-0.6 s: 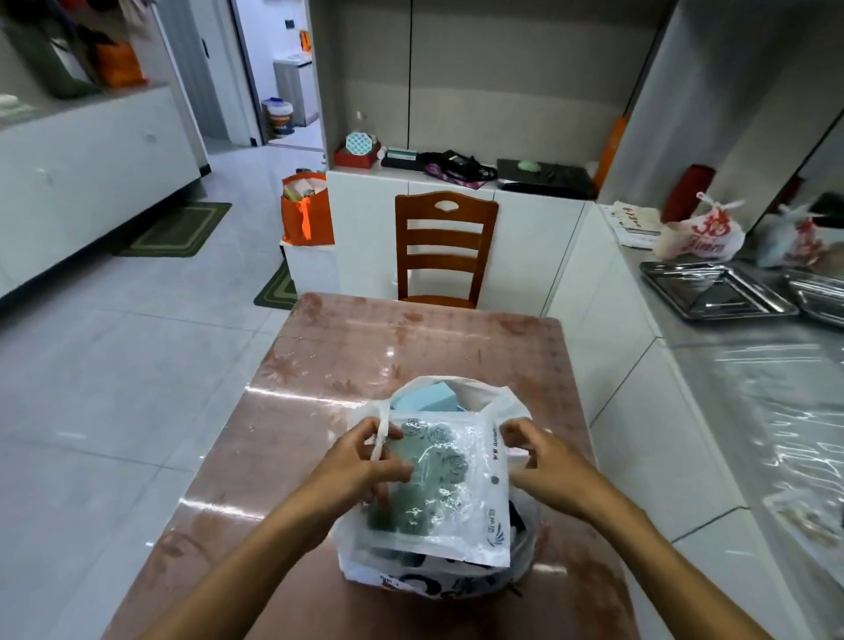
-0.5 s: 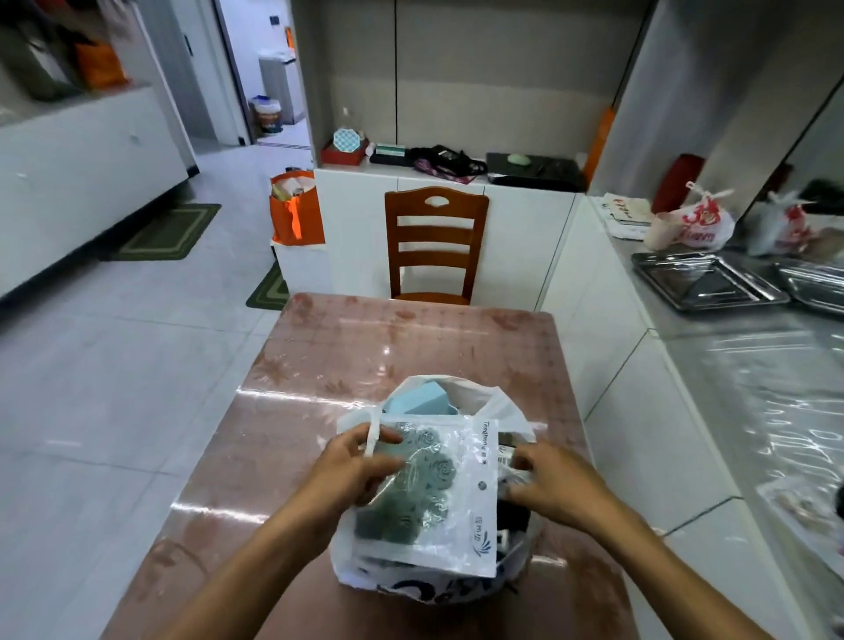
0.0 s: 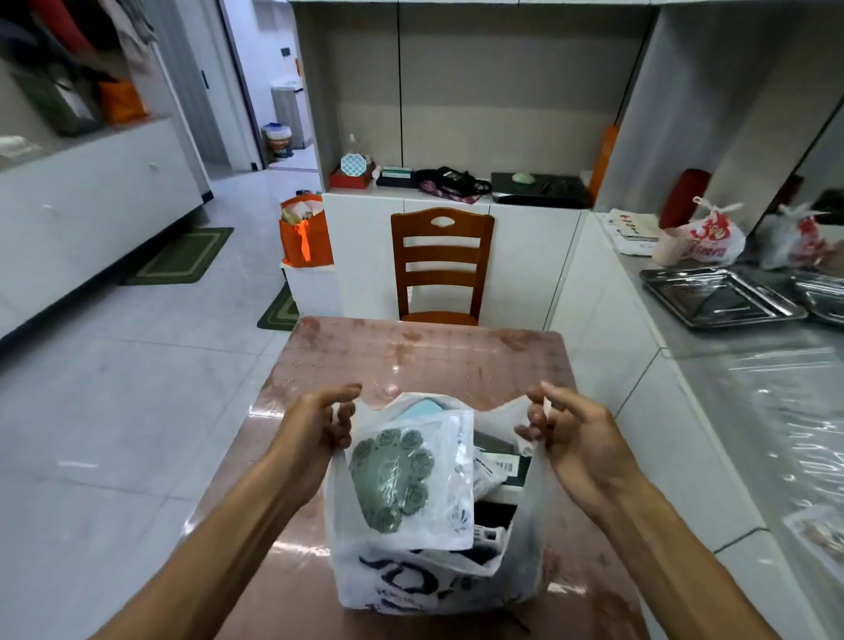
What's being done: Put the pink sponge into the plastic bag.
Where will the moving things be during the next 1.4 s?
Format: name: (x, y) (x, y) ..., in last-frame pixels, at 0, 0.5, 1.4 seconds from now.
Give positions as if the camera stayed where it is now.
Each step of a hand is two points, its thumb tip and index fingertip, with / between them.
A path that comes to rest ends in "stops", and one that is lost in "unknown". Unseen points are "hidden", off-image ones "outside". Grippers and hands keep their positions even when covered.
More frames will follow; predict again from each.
white plastic shopping bag: (438, 528) (427, 438) (436, 427)
left hand: (360, 400)/(367, 391) (374, 359)/(373, 363) (367, 378)/(374, 370)
right hand: (535, 394)/(528, 403) (499, 371)/(499, 365) (503, 571)/(514, 571)

